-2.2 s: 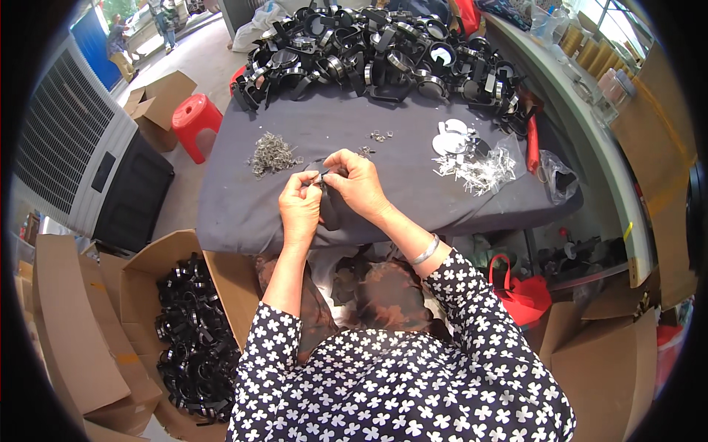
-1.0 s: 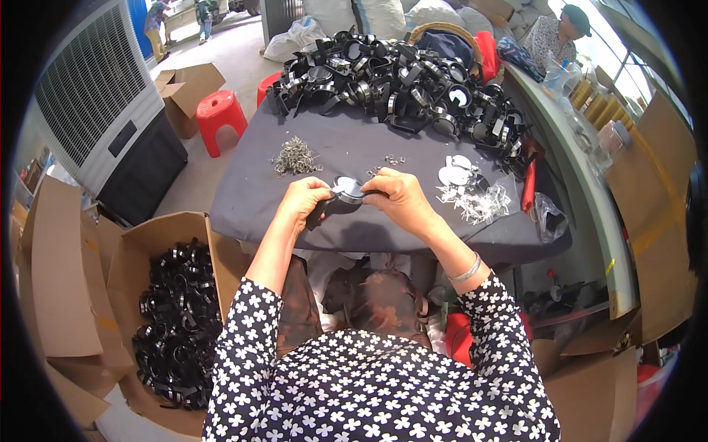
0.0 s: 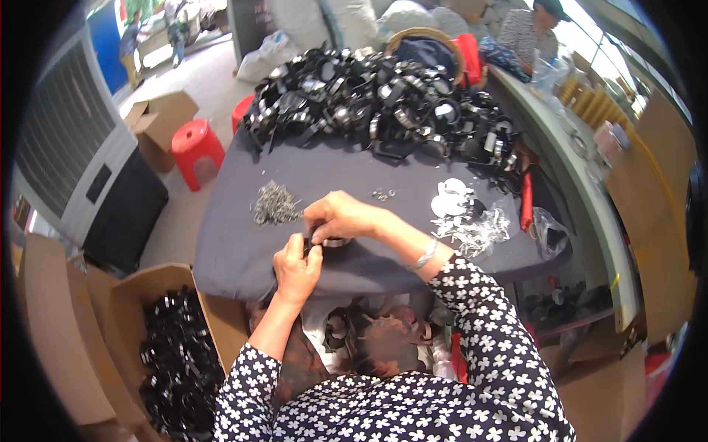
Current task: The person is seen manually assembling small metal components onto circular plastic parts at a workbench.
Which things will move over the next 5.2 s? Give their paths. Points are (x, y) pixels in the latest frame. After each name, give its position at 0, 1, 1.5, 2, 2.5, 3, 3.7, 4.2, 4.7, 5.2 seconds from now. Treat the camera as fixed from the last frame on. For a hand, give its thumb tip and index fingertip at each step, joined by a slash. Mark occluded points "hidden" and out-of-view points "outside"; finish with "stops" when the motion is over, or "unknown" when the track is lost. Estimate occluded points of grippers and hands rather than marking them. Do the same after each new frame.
black plastic ring with metal band and handle: hidden hidden hidden hidden (208, 374) (225, 259) (326, 226) (326, 230) (318, 229) (318, 232)
small black hand tool: (339, 241) (366, 242) (393, 234) (390, 241) (386, 238) hidden hidden hidden hidden hidden
left hand: (315, 245)/(306, 245) (249, 225)/(237, 204) (226, 403)/(220, 400) (197, 364)/(194, 370) (210, 384)/(211, 382) (249, 309)/(251, 309) (314, 245)/(309, 214) (322, 251)/(321, 223) (320, 248)/(301, 213) (327, 250)/(308, 215)
right hand: (321, 240)/(318, 232) (372, 243)/(373, 241) (399, 229)/(399, 227) (393, 239)/(395, 237) (385, 244)/(385, 235) (321, 277)/(313, 264) (384, 214)/(383, 210) (470, 194)/(468, 190) (358, 199)/(361, 196) (328, 232)/(328, 228)

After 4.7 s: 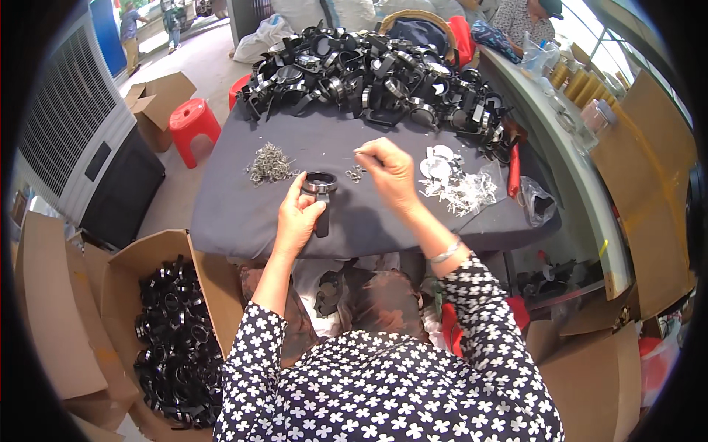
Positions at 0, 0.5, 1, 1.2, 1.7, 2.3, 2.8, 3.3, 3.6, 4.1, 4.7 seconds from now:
left hand: (323, 205)/(303, 175) (329, 206)/(311, 176) (328, 204)/(324, 184) (315, 197)/(317, 187) stops
right hand: (358, 157)/(361, 154) (330, 190)/(330, 185) (327, 192)/(328, 188) (326, 191)/(326, 188) (364, 154)/(363, 150) (357, 163)/(358, 161) (329, 197)/(330, 194) (322, 200)/(323, 195) (387, 188)/(387, 186) (421, 192)/(421, 190) (332, 188)/(333, 188)

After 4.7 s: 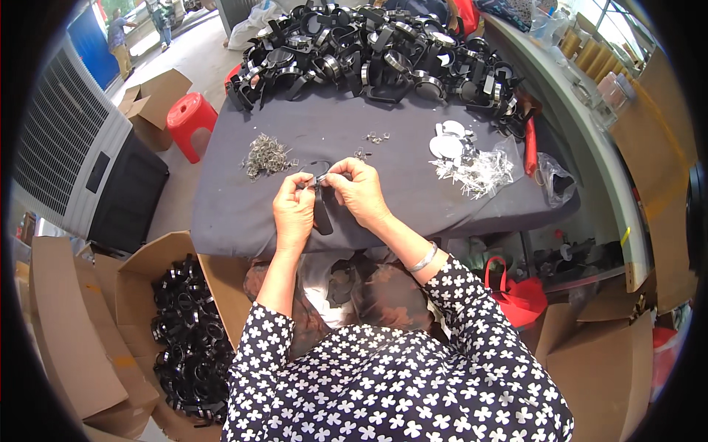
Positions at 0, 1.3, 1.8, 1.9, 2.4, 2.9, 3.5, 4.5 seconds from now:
black plastic ring with metal band and handle: (320, 181) (314, 179) (331, 181) (337, 177) (323, 187) (316, 189) (317, 196) hidden
round black plastic lid: (319, 169) (313, 168) (332, 178) (338, 173) (323, 179) (316, 181) hidden hidden
small black hand tool: hidden hidden hidden hidden (346, 175) (329, 193) (310, 188) (392, 181)
left hand: (311, 186)/(311, 177) (310, 184)/(310, 177) (322, 187)/(326, 176) (326, 190)/(329, 178) (309, 188)/(306, 192) (305, 191)/(303, 197) (309, 204)/(300, 199) (208, 261)/(200, 255)
right hand: (329, 176)/(331, 176) (323, 181)/(323, 185) (338, 181)/(349, 166) (347, 175)/(355, 160) (348, 186)/(341, 172) (331, 205)/(329, 193) (312, 195)/(311, 181) (392, 179)/(394, 178)

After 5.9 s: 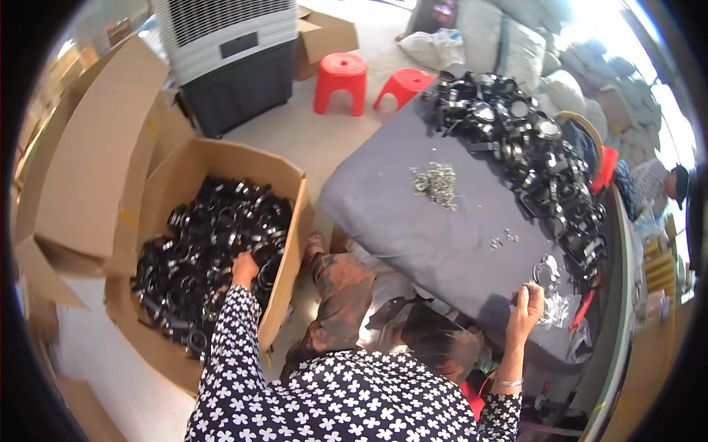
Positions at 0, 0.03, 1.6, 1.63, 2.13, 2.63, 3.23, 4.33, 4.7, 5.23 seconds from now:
round black plastic lid: hidden hidden hidden hidden (509, 264) (470, 220) stops
left hand: (249, 263)/(247, 252) (249, 264)/(247, 256) (447, 243)/(456, 215) (449, 241)/(455, 214) (459, 246)/(458, 215) (460, 251)/(456, 207) (463, 251)/(466, 223) (457, 230)/(461, 226) stops
right hand: (520, 284)/(519, 284) (524, 288)/(523, 288) (541, 250)/(542, 250) (533, 255)/(535, 256) (497, 279)/(500, 279) (477, 235)/(480, 231) (472, 242)/(475, 236) (513, 233)/(513, 233) stops

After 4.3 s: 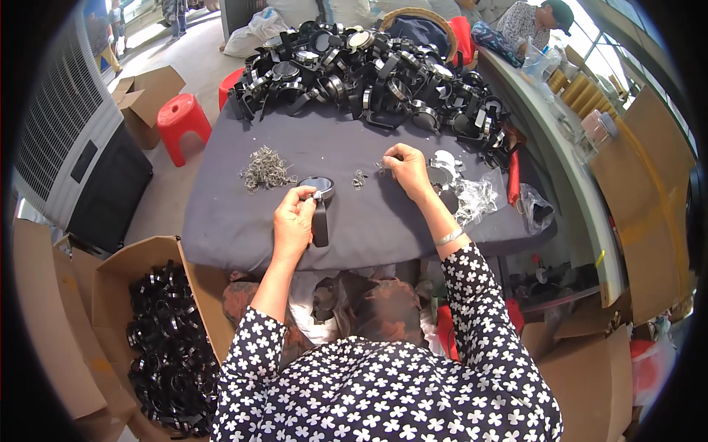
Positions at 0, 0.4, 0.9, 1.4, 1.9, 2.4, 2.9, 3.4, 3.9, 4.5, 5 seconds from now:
right hand: (383, 159)/(384, 159) (387, 160)/(390, 160) (381, 160)/(384, 161) (327, 199)/(330, 194) (315, 199)/(320, 197) (424, 187)/(424, 188) (420, 183)/(420, 183) (335, 193)/(339, 193) (320, 194)/(323, 193) (318, 196)/(321, 197) (316, 197)/(318, 197)

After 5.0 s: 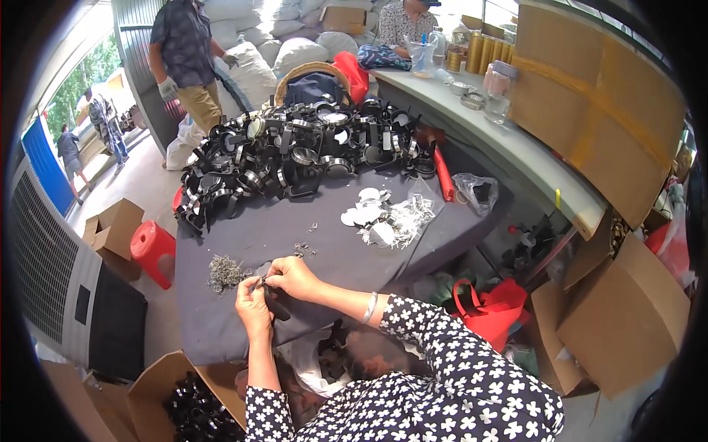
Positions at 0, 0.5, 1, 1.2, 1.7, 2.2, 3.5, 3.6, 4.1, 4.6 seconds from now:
black plastic ring with metal band and handle: (267, 283) (273, 281) (268, 282) (267, 292) (268, 286) (268, 280) (267, 285) (263, 288) (263, 303) (261, 305)
small black hand tool: hidden hidden hidden hidden hidden hidden (276, 286) (269, 286) (258, 298) (261, 298)
left hand: (259, 286)/(258, 279) (266, 283)/(265, 277) (265, 284)/(264, 278) (260, 287)/(257, 283) (261, 286)/(260, 281) (256, 285)/(255, 286) (259, 289)/(258, 292) (259, 288)/(259, 293) (261, 309)/(254, 301) (262, 309)/(252, 302)
right hand: (268, 281)/(271, 280) (277, 277)/(278, 274) (272, 280)/(276, 278) (267, 284)/(270, 275) (270, 291)/(274, 263) (297, 266)/(291, 261) (278, 292)/(273, 283) (271, 293)/(265, 283) (263, 303)/(261, 293) (262, 305)/(262, 294)

